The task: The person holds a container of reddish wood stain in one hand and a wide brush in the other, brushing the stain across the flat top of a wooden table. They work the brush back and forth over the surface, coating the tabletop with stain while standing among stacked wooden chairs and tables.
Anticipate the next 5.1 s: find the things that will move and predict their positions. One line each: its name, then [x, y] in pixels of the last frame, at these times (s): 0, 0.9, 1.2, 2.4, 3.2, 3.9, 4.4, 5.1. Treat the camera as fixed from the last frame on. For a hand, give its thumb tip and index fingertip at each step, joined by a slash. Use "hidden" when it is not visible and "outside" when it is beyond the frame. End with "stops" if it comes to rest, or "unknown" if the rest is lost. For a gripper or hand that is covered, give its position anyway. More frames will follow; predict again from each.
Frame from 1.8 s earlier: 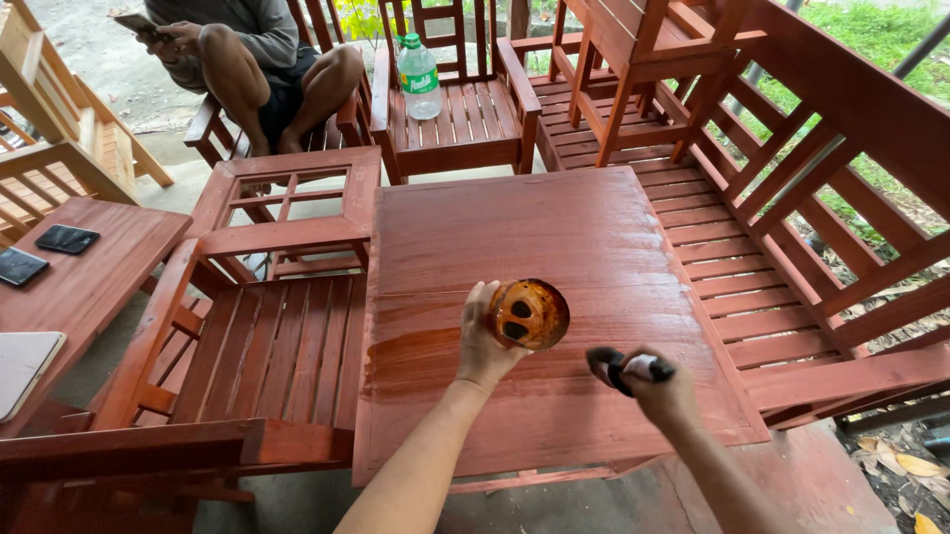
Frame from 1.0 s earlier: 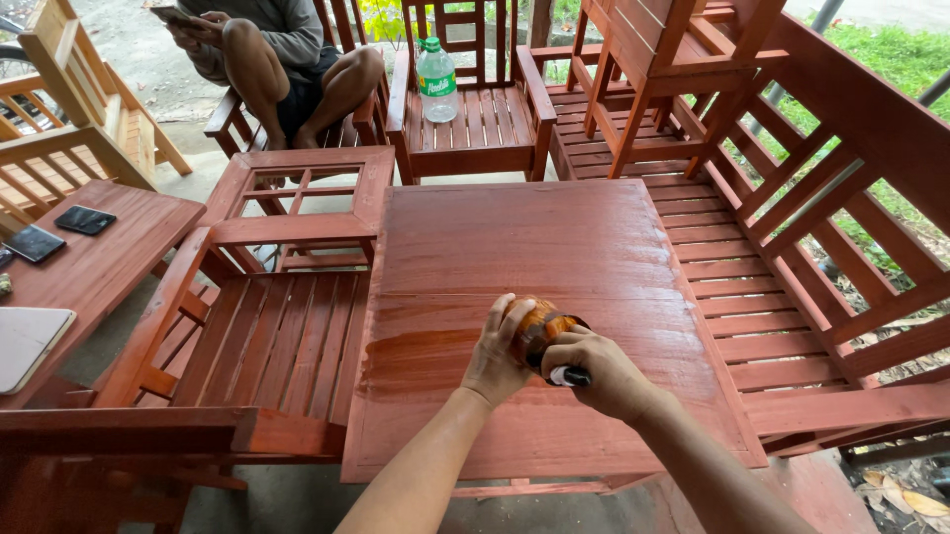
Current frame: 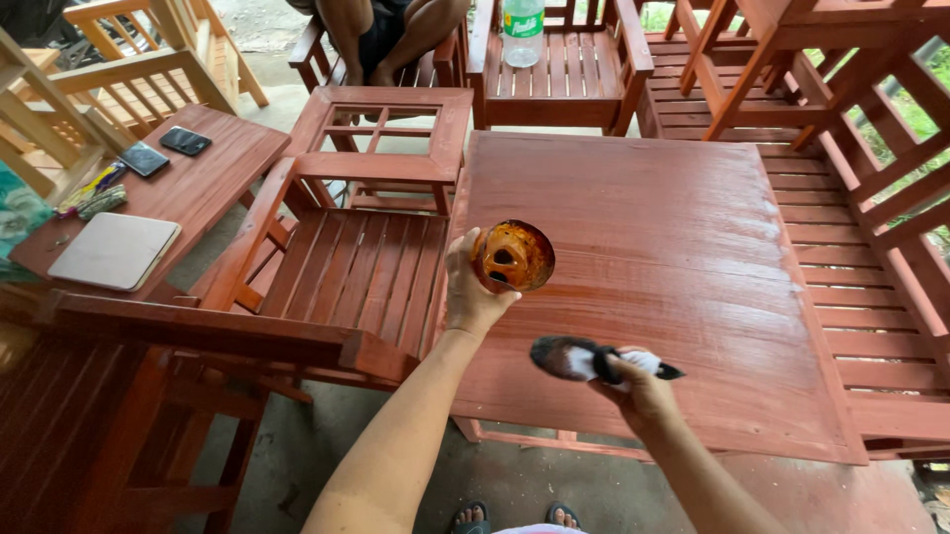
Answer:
round amber-stained container of wood stain: [514, 257] [489, 267] [535, 265] [498, 247] [484, 258] [573, 264] [566, 260] [469, 260]
wide brush with black and white handle: [601, 362] [562, 353] [668, 371] [579, 357] [509, 370] [792, 419] [779, 415] [489, 394]
left hand: [520, 293]/[475, 231] [499, 302]/[448, 240] [543, 301]/[497, 235] [510, 287]/[453, 224] [498, 298]/[440, 237] [584, 307]/[530, 237] [580, 304]/[525, 236] [485, 301]/[425, 242]
right hand: [615, 356]/[619, 351] [560, 351]/[570, 348] [667, 370]/[679, 367] [575, 360]/[574, 356] [508, 372]/[516, 371] [791, 420]/[803, 419] [775, 418]/[775, 410] [483, 410]/[476, 404]

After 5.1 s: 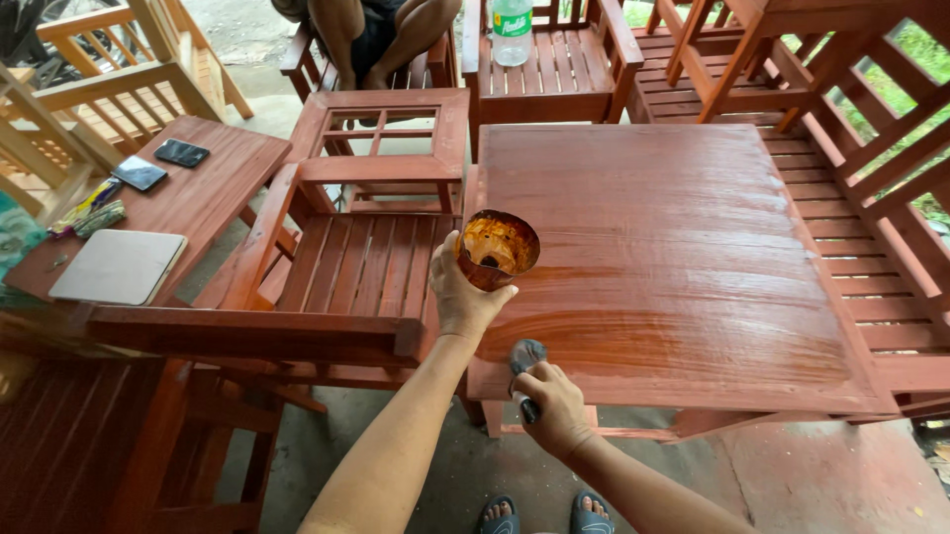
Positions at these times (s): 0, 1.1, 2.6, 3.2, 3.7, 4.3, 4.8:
round amber-stained container of wood stain: [497, 249] [580, 260] [691, 302] [680, 299] [604, 289] [540, 264] [490, 276]
wide brush with black and white handle: [527, 380] [661, 398] [842, 342] [733, 319] [801, 403] [653, 403] [504, 406]
left hand: [515, 288]/[454, 234] [588, 300]/[540, 236] [682, 311]/[696, 277] [665, 319]/[667, 257] [599, 320]/[574, 255] [544, 299]/[502, 237] [500, 312]/[447, 250]
right hand: [521, 396]/[516, 391] [661, 403]/[672, 399] [835, 363]/[845, 350] [732, 334]/[736, 320] [800, 404]/[813, 399] [650, 410]/[653, 402] [505, 417]/[506, 411]

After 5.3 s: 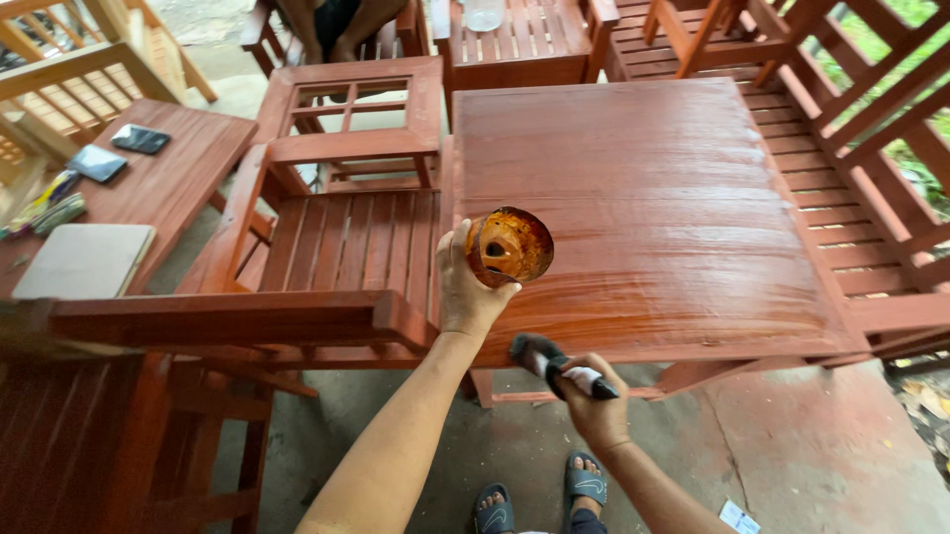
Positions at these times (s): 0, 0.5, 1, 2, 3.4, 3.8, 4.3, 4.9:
round amber-stained container of wood stain: [509, 248] [596, 239] [597, 235] [468, 230] [517, 227] [593, 214] [646, 199] [600, 189]
wide brush with black and white handle: [561, 369] [783, 376] [897, 365] [500, 377] [592, 331] [799, 338] [901, 353] [802, 318]
left hand: [519, 285]/[466, 221] [599, 279]/[555, 210] [601, 274]/[558, 207] [488, 270]/[418, 213] [535, 266]/[471, 208] [605, 256]/[549, 192] [661, 241]/[606, 175] [611, 232]/[555, 166]
right hand: [557, 375]/[565, 371] [780, 376]/[790, 376] [884, 366]/[896, 368] [501, 385]/[498, 382] [591, 336]/[599, 330] [795, 340]/[813, 334] [897, 353]/[919, 349] [795, 324]/[803, 316]

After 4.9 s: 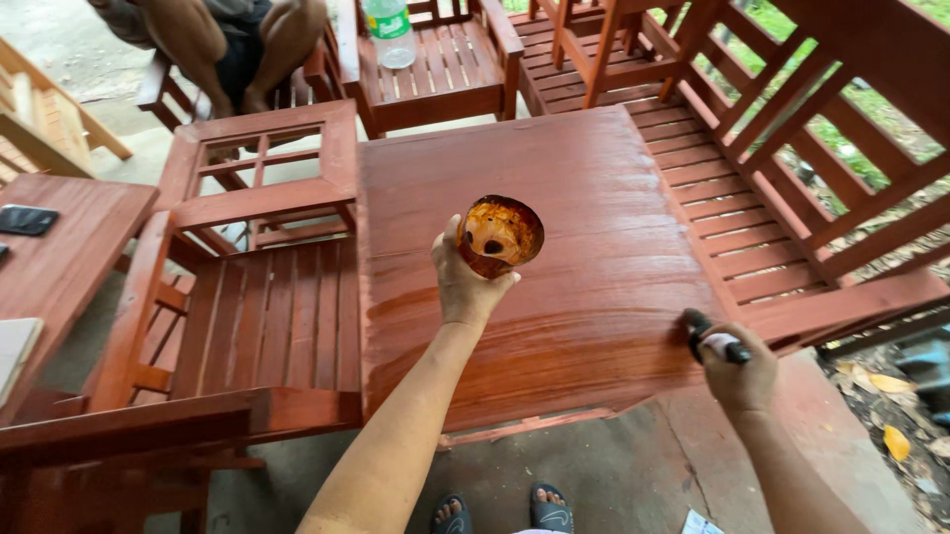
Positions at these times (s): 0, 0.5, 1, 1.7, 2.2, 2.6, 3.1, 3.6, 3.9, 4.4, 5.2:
round amber-stained container of wood stain: [500, 236] [388, 239] [379, 245] [491, 215] [490, 218] [410, 230] [356, 240] [428, 223] [469, 215] [464, 212] [359, 227]
wide brush with black and white handle: [711, 337] [438, 386] [406, 374] [692, 322] [749, 302] [529, 325] [391, 351] [571, 302] [685, 287] [752, 273] [403, 326]
left hand: [519, 276]/[452, 218] [414, 277]/[336, 226] [405, 281]/[328, 231] [514, 253]/[446, 203] [514, 254]/[445, 205] [439, 263]/[363, 217] [386, 276]/[304, 231] [454, 259]/[380, 211] [494, 253]/[424, 205] [492, 246]/[421, 200] [389, 261]/[304, 215]
right hand: [706, 342]/[711, 335] [443, 397]/[435, 391] [403, 382]/[408, 374] [688, 325]/[699, 318] [743, 304]/[750, 300] [529, 333]/[526, 327] [390, 354]/[389, 349] [567, 305]/[573, 299] [679, 286]/[690, 281] [743, 267]/[751, 268] [401, 333]/[400, 332]

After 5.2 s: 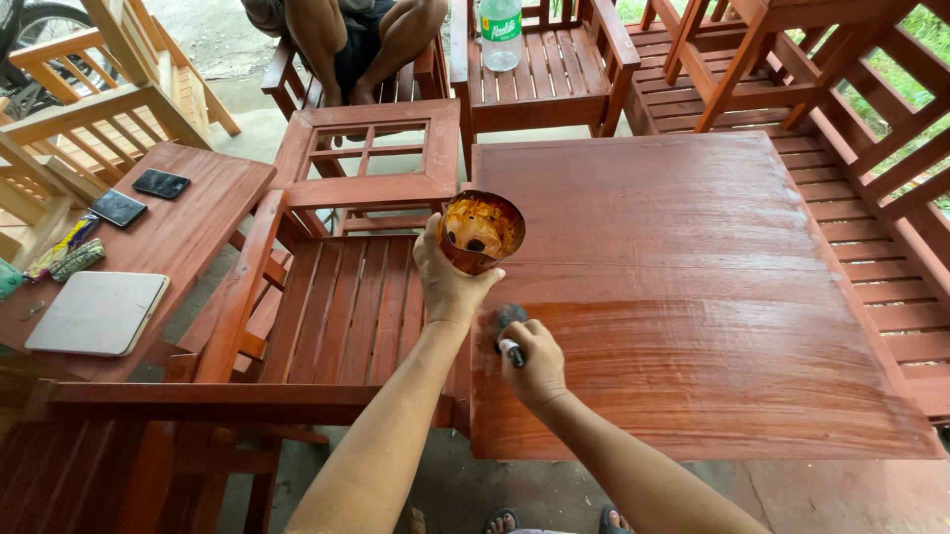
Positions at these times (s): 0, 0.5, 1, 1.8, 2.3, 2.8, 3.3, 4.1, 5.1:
round amber-stained container of wood stain: [482, 231] [496, 228] [606, 219] [647, 222] [680, 222] [686, 226] [708, 237] [678, 218] [681, 220]
wide brush with black and white handle: [509, 337] [550, 312] [801, 312] [849, 324] [885, 353] [911, 384] [944, 433] [841, 307] [842, 291]
left hand: [504, 269]/[433, 214] [520, 264]/[450, 210] [625, 261]/[559, 203] [669, 263]/[604, 206] [699, 265]/[634, 201] [704, 271]/[641, 205] [726, 283]/[662, 213] [696, 260]/[635, 198] [701, 264]/[638, 199]
right hand: [506, 344]/[505, 343] [547, 316]/[552, 308] [786, 305]/[802, 299] [841, 329]/[847, 320] [876, 354]/[890, 348] [902, 389]/[914, 384] [949, 446]/[942, 432] [851, 323]/[842, 316] [841, 296]/[833, 294]

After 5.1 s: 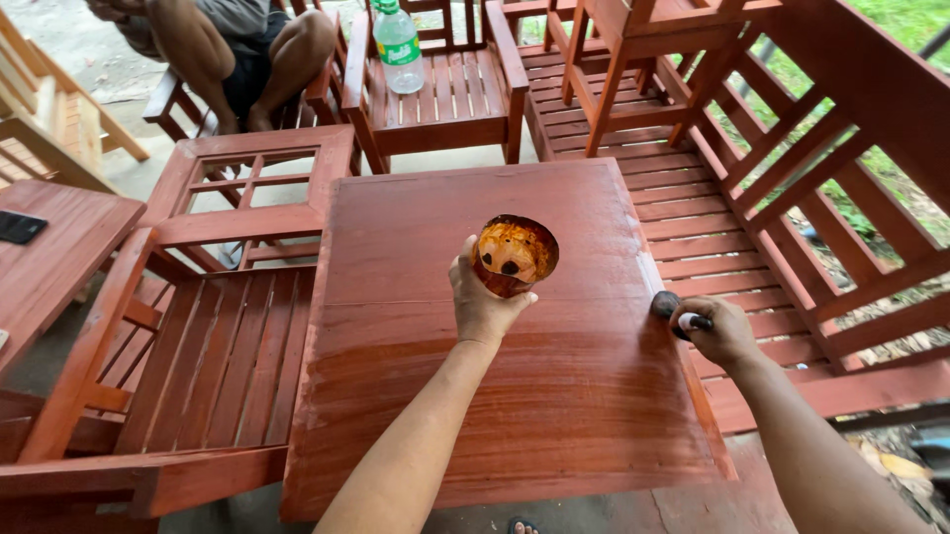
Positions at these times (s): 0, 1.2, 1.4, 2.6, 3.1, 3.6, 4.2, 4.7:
round amber-stained container of wood stain: [514, 255] [579, 302] [565, 298] [334, 305] [294, 306] [287, 284] [297, 252] [296, 246]
wide brush with black and white handle: [680, 314] [750, 503] [778, 495] [360, 521] [359, 478] [359, 391] [367, 304] [338, 319]
left hand: [537, 297]/[470, 237] [592, 353]/[535, 269] [581, 349]/[523, 267] [365, 341]/[281, 296] [332, 343]/[241, 302] [326, 320]/[228, 280] [322, 291]/[251, 236] [322, 287]/[250, 230]
right hand: [679, 319]/[673, 317] [756, 531]/[741, 516] [770, 499]/[773, 491] outside/[357, 531] [359, 488]/[363, 476] [358, 394]/[362, 385] [362, 305]/[366, 297] [340, 323]/[338, 325]

